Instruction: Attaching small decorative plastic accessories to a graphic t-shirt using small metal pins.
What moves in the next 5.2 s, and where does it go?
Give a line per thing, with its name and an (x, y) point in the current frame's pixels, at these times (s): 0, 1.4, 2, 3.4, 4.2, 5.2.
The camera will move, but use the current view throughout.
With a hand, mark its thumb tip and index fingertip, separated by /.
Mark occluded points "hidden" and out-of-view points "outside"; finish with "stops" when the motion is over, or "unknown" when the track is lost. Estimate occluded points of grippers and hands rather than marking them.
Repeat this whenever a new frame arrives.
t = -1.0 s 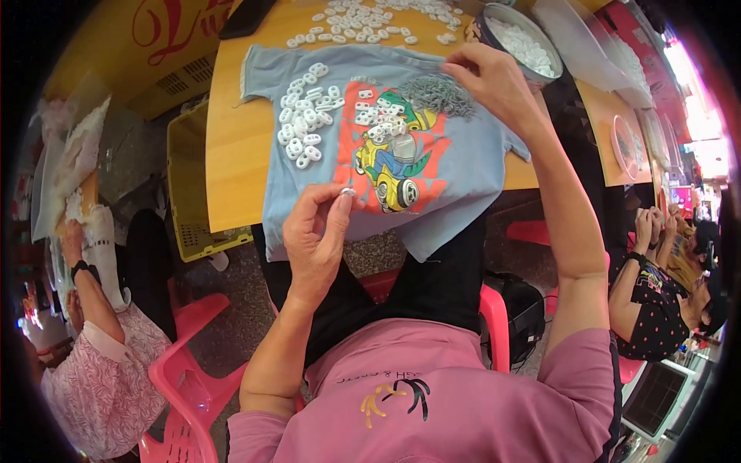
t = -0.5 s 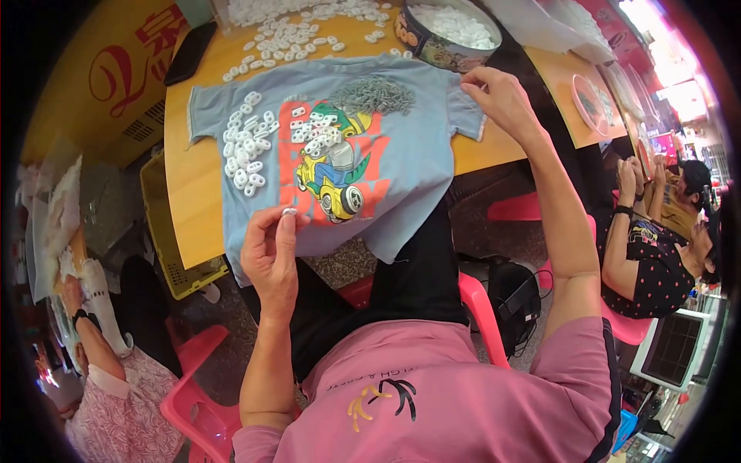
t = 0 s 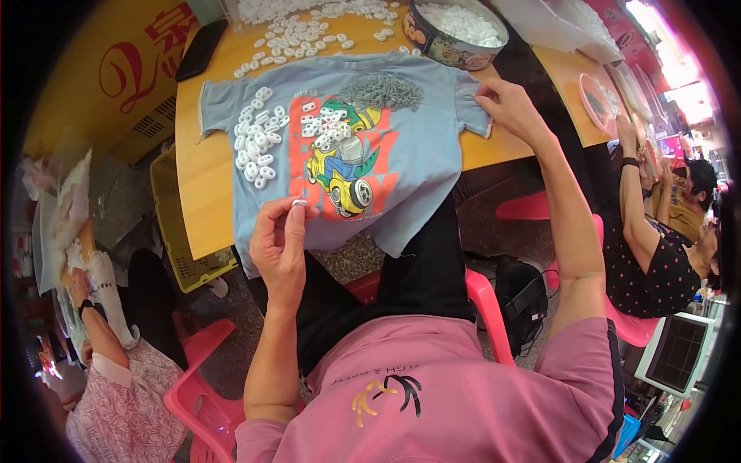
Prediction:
small metal pin: hidden hidden (425, 100) (436, 117) (429, 116) (397, 102)
right hand: (479, 97)/(483, 92) (432, 89)/(429, 85) (439, 100)/(437, 95) (447, 123)/(447, 116) (448, 117)/(445, 113) (417, 104)/(416, 99)

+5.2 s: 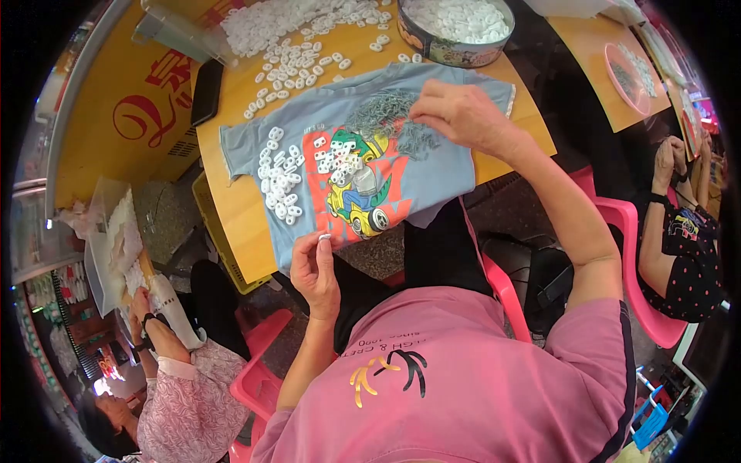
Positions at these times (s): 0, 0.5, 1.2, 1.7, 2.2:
small metal pin: (404, 120) (408, 135) (411, 126) (438, 138) (418, 145)
right hand: (425, 119)/(423, 114) (428, 129)/(426, 123) (432, 128)/(432, 121) (458, 140)/(457, 134) (443, 138)/(441, 132)

